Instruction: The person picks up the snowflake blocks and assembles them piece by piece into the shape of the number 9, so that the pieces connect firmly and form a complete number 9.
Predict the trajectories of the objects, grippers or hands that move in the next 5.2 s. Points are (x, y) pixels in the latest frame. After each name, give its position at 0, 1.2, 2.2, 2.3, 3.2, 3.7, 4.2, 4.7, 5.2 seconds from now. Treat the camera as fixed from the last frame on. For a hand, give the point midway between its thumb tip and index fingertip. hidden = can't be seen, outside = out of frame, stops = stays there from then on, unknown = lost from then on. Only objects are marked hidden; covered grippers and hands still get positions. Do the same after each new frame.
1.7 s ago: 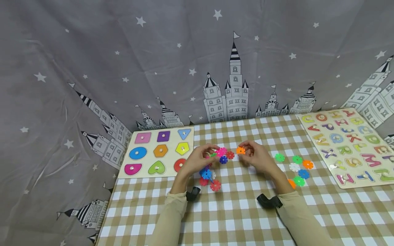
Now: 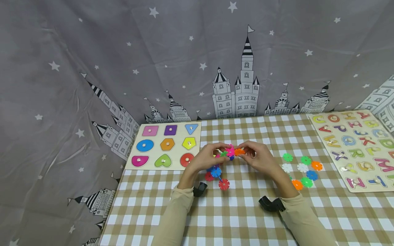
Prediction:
orange snowflake block: (239, 152) (238, 151) (225, 146) (224, 146) (229, 148) (230, 149) stops
red snowflake block: hidden hidden (237, 152) (237, 152) (245, 147) (240, 149) stops
left hand: (223, 154) (225, 153) (215, 147) (215, 148) (218, 151) (220, 151) stops

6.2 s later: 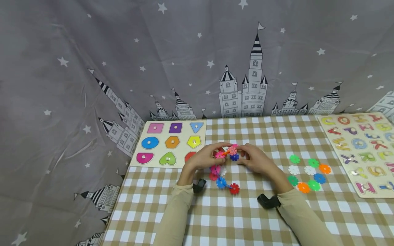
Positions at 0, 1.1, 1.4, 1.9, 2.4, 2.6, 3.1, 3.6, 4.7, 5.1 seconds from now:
multicolored snowflake block chain: (218, 171) (218, 171) (217, 170) (218, 169) (217, 169) (217, 169) (217, 169) (218, 170) (203, 167) (208, 169)
orange snowflake block: (226, 153) (225, 154) (224, 153) (224, 150) (225, 151) (225, 151) (224, 151) (224, 152) (206, 148) (211, 149)
red snowflake block: (231, 150) (231, 151) (229, 151) (230, 147) (232, 148) (232, 148) (231, 149) (231, 149) (211, 146) (215, 147)
dark blue snowflake block: (235, 156) (237, 158) (239, 154) (240, 151) (240, 149) (240, 149) (239, 149) (239, 151) (217, 146) (221, 148)
white snowflake block: (223, 172) (223, 172) (223, 172) (223, 172) (223, 172) (223, 172) (223, 172) (223, 172) (221, 170) (230, 158)
left hand: (221, 153) (220, 154) (220, 152) (221, 148) (223, 149) (223, 150) (225, 150) (226, 151) (207, 146) (210, 150)
right hand: (228, 156) (230, 158) (232, 152) (232, 151) (233, 150) (232, 150) (231, 151) (231, 153) (215, 170) (222, 159)

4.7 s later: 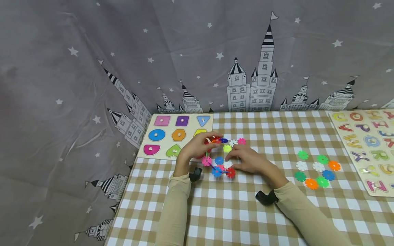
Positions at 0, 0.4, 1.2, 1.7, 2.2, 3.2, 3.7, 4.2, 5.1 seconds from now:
multicolored snowflake block chain: (210, 161) (215, 163) (220, 165) (221, 165) (221, 165) (205, 161) (208, 163) (213, 165) (216, 166)
orange snowflake block: (213, 142) (218, 144) (223, 145) (224, 145) hidden hidden hidden hidden hidden
red snowflake block: (218, 140) (222, 142) (226, 143) (227, 143) (227, 144) (208, 140) (211, 142) (216, 146) (217, 146)
dark blue snowflake block: (225, 141) (228, 142) (233, 143) (234, 144) (233, 144) (214, 140) (217, 142) (222, 144) (224, 144)
white snowflake block: (228, 164) (237, 153) (242, 143) (242, 144) (241, 144) (221, 140) (225, 141) (229, 144) (230, 143)
pinkish-red snowflake block: hidden hidden hidden hidden hidden (228, 166) (232, 158) (239, 144) (238, 145)
left hand: (214, 141) (217, 144) (221, 145) (223, 145) (222, 146) (205, 143) (209, 145) (215, 147) (217, 146)
right hand: (221, 164) (229, 154) (233, 143) (233, 144) (232, 142) (219, 169) (224, 159) (231, 145) (229, 147)

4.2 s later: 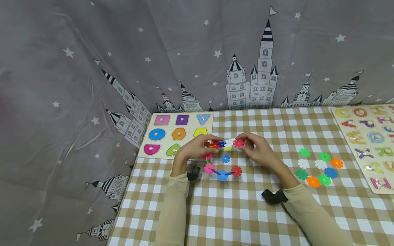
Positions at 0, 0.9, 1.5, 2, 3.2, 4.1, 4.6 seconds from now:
multicolored snowflake block chain: (212, 165) (215, 165) (219, 165) (220, 165) (223, 166) stops
left hand: (214, 146) (216, 145) (222, 142) (223, 142) (226, 144) (224, 142) (219, 144)

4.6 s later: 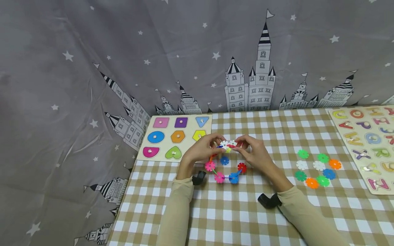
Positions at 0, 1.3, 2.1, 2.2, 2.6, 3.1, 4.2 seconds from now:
multicolored snowflake block chain: (222, 170) (210, 174) (222, 173) (224, 172) (227, 171) stops
orange snowflake block: (212, 158) (202, 161) (211, 162) (213, 161) (215, 161) (215, 162) (216, 166)
white snowflake block: (225, 144) (215, 149) (223, 147) (222, 146) (223, 147) (224, 147) hidden
pinkish-red snowflake block: (232, 146) (221, 152) (230, 148) stops
light blue snowflake block: (225, 161) (230, 159) (242, 147) (242, 147) (239, 147) stops
left hand: (218, 146) (210, 151) (217, 149) (218, 148) (220, 149) (221, 149) (224, 149)
right hand: (227, 146) (219, 160) (232, 146) (232, 146) (230, 145) (230, 145) (228, 148)

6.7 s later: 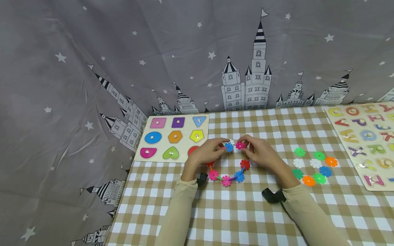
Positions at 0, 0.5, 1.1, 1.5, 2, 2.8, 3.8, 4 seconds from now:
multicolored snowflake block chain: (225, 170) (227, 169) (228, 169) (231, 171) (230, 171) (231, 169) (235, 168) (235, 168)
orange snowflake block: (211, 167) (212, 169) (213, 169) (216, 172) (219, 177) (220, 177) (224, 178) (224, 178)
red snowflake block: (210, 163) (211, 164) (212, 164) (214, 167) (214, 173) (215, 173) (218, 174) (219, 175)
light blue snowflake block: (229, 147) (229, 147) (230, 146) (229, 146) (220, 148) (218, 147) (221, 146) (221, 146)
pink snowflake block: (240, 146) (237, 148) (237, 147) (236, 147) (227, 146) (224, 144) (227, 145) (228, 145)
left hand: (222, 146) (223, 148) (224, 147) (224, 148) (218, 149) (215, 149) (219, 147) (219, 147)
right hand: (232, 146) (228, 149) (228, 149) (228, 148) (226, 142) (224, 144) (228, 143) (228, 143)

